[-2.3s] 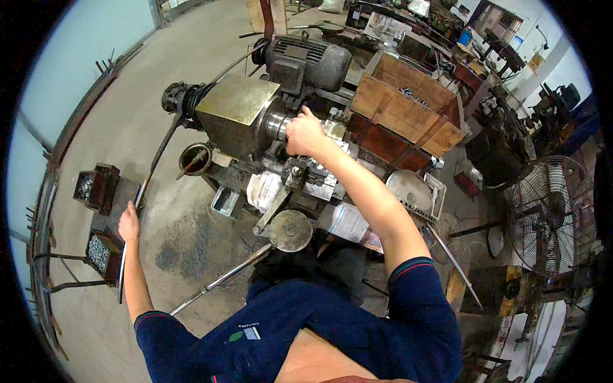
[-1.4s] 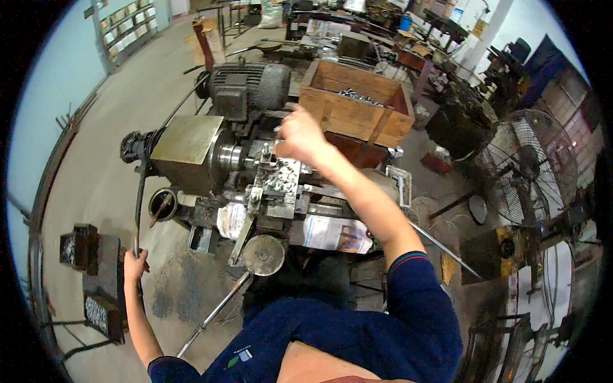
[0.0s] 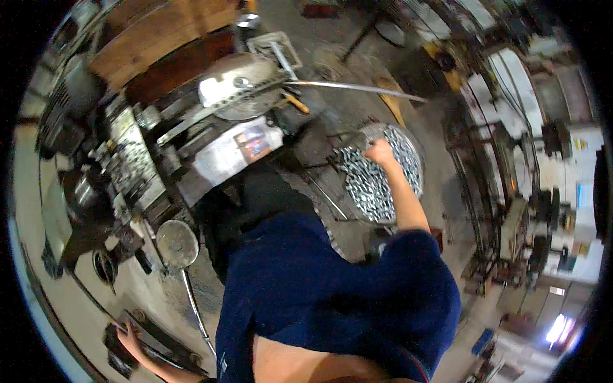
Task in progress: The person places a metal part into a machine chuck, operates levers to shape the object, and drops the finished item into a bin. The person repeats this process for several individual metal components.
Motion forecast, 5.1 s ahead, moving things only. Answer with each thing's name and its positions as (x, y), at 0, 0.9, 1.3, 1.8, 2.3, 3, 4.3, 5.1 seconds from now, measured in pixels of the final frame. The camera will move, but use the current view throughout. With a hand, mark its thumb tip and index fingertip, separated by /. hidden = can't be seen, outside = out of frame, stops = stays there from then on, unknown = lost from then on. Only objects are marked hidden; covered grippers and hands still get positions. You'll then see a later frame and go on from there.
long curved chuck lever: (99, 303) (115, 342) (115, 342) (105, 328) (120, 318) (116, 324) (107, 318) (107, 318)
long steel feed lever: (356, 88) (356, 88) (356, 88) hidden hidden hidden (331, 108) (331, 130)
short black switch handle: hidden hidden hidden hidden hidden hidden (157, 289) (143, 271)
small metal part: (369, 146) (169, 205) (146, 211) (112, 151) (116, 148) (116, 151) (114, 162) (114, 162)
left hand: (125, 320)/(123, 319) (144, 239)/(156, 242) (125, 244)/(140, 250) (114, 325)/(108, 322) (151, 334)/(151, 337) (144, 354)/(139, 355) (161, 292)/(158, 291) (144, 274)/(138, 272)
right hand: (366, 154)/(367, 147) (178, 244)/(155, 237) (156, 244)/(139, 243) (116, 177)/(110, 168) (120, 173)/(114, 168) (111, 181)/(109, 170) (365, 129)/(369, 121) (356, 156)/(362, 151)

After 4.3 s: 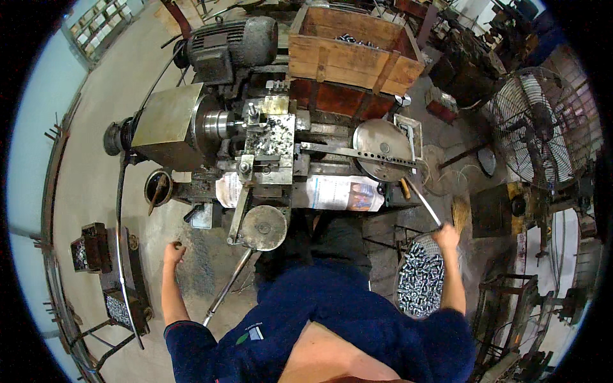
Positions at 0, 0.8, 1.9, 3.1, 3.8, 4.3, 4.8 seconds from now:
long curved chuck lever: (119, 220) (119, 220) (119, 220) (131, 206) (126, 249) stops
long steel feed lever: (424, 204) (415, 221) (456, 201) stops
short black switch handle: (182, 243) (184, 221) hidden hidden hidden hidden hidden
small metal part: hidden hidden hidden hidden hidden (418, 244) (315, 181)
left hand: (184, 247)/(181, 245) (183, 223)/(178, 217) (147, 210)/(144, 203) (135, 227)/(136, 233) (154, 216)/(152, 218) (165, 195)/(162, 193) (236, 164)/(237, 167)
right hand: (437, 234)/(443, 229) (420, 251)/(426, 250) (346, 151)/(340, 124) (335, 183)/(330, 164) (414, 250)/(417, 249) (415, 249)/(418, 249) (313, 220)/(311, 204)

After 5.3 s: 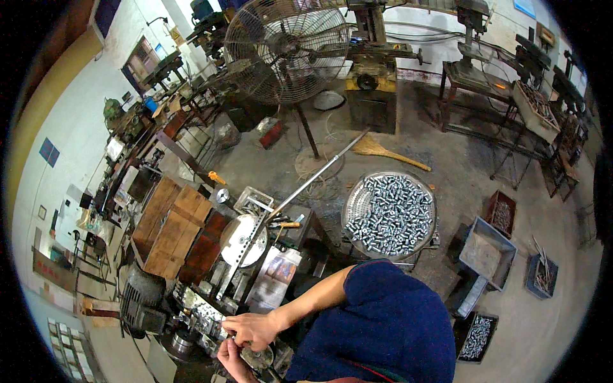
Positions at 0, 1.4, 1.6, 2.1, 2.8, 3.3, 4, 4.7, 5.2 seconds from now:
long steel feed lever: (318, 173) (318, 173) (318, 173) (318, 173) (318, 173) (318, 173) (318, 205) (321, 228) (315, 172)
small metal part: (229, 334) (224, 362) (216, 356) (188, 327) stops
left hand: (227, 341)/(235, 343) (223, 362)/(235, 365) (216, 381)/(225, 382) outside outside outside outside outside (266, 382)/outside
right hand: (252, 344)/(250, 340) (244, 360)/(236, 366) (230, 353)/(222, 354) (200, 329)/(196, 325) (196, 330)/(191, 327) (239, 259)/(227, 256) (345, 204)/(346, 196) (349, 235)/(352, 228) (316, 174)/(317, 169)

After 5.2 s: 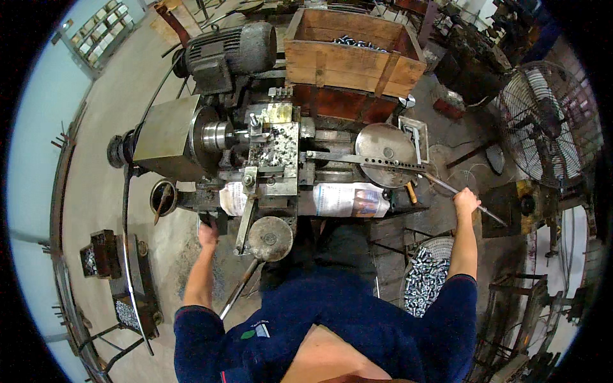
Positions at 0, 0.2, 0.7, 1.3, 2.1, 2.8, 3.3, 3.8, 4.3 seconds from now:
long curved chuck lever: (125, 230) (125, 230) (125, 230) (136, 228) (143, 231) (143, 226) (166, 238) (138, 213) (139, 252)
short black switch handle: (205, 221) (203, 221) (189, 207) hidden hidden hidden hidden hidden hidden
small metal part: (238, 136) (238, 136) (238, 136) (227, 135) (284, 99) hidden hidden hidden hidden
small metal part: hidden hidden hidden hidden hidden hidden (423, 261) (433, 248) (292, 191)
left hand: (212, 222)/(203, 227) (208, 227)/(200, 225) (152, 218)/(150, 213) (147, 251)/(141, 259) (157, 254)/(149, 251) (145, 249)/(147, 251) (165, 270)/(166, 255) (141, 244)/(135, 236) (280, 209)/(275, 211)
right hand: (459, 198)/(463, 197) (458, 199)/(465, 193) (293, 159)/(284, 135) (239, 155)/(237, 148) (284, 112)/(295, 102) (441, 222)/(445, 213) (428, 271)/(430, 266) (431, 254)/(434, 245) (296, 239)/(290, 224)

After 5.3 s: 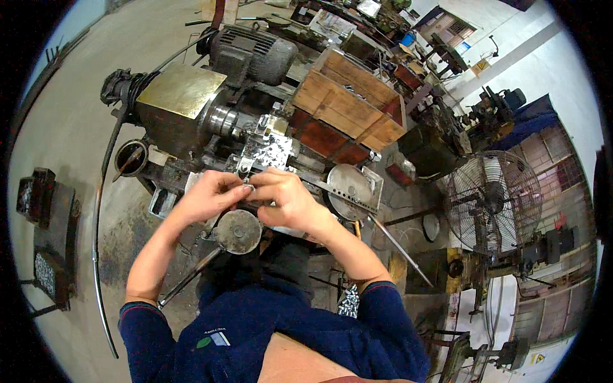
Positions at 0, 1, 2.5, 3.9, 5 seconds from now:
long curved chuck lever: (98, 201) (101, 194) (86, 182) (86, 182) (89, 159)
long steel feed lever: (400, 250) hidden (402, 250) (378, 253) (403, 247)
short black switch handle: hidden hidden (149, 188) (151, 200) (151, 178)
small metal part: (248, 186) (239, 126) stops
left hand: (244, 189)/(240, 195) (104, 227)/(97, 230) (147, 202)/(147, 196) (154, 205)/(148, 196) (92, 170)/(89, 163)
right hand: (264, 209)/(251, 196) (238, 142)/(243, 134) (385, 237)/(388, 226) (384, 270)/(389, 271) (266, 159)/(265, 139)

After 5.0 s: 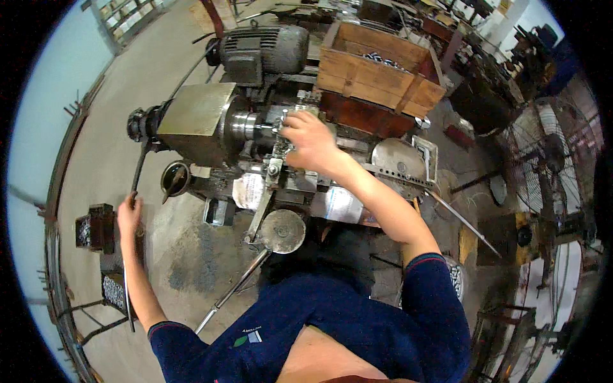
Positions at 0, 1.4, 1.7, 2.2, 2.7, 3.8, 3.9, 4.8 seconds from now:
long curved chuck lever: (132, 196) (145, 198) (139, 196) (134, 199) (140, 194) (148, 238) stops
small metal part: hidden hidden hidden (423, 268) (423, 270) (322, 211) (305, 207) (276, 183)
left hand: (138, 204)/(134, 198) (149, 219)/(150, 221) (145, 210)/(147, 215) (143, 220)/(140, 220) (148, 219)/(136, 208) (291, 205)/(284, 198) (302, 210)/(295, 212) (235, 208)/(234, 194)
right hand: (295, 155)/(288, 135) (423, 178)/(423, 164) (440, 263)/(442, 258) (420, 273)/(425, 272) (423, 273)/(426, 273) (336, 247)/(326, 220) (319, 243)/(305, 220) (293, 202)/(280, 190)

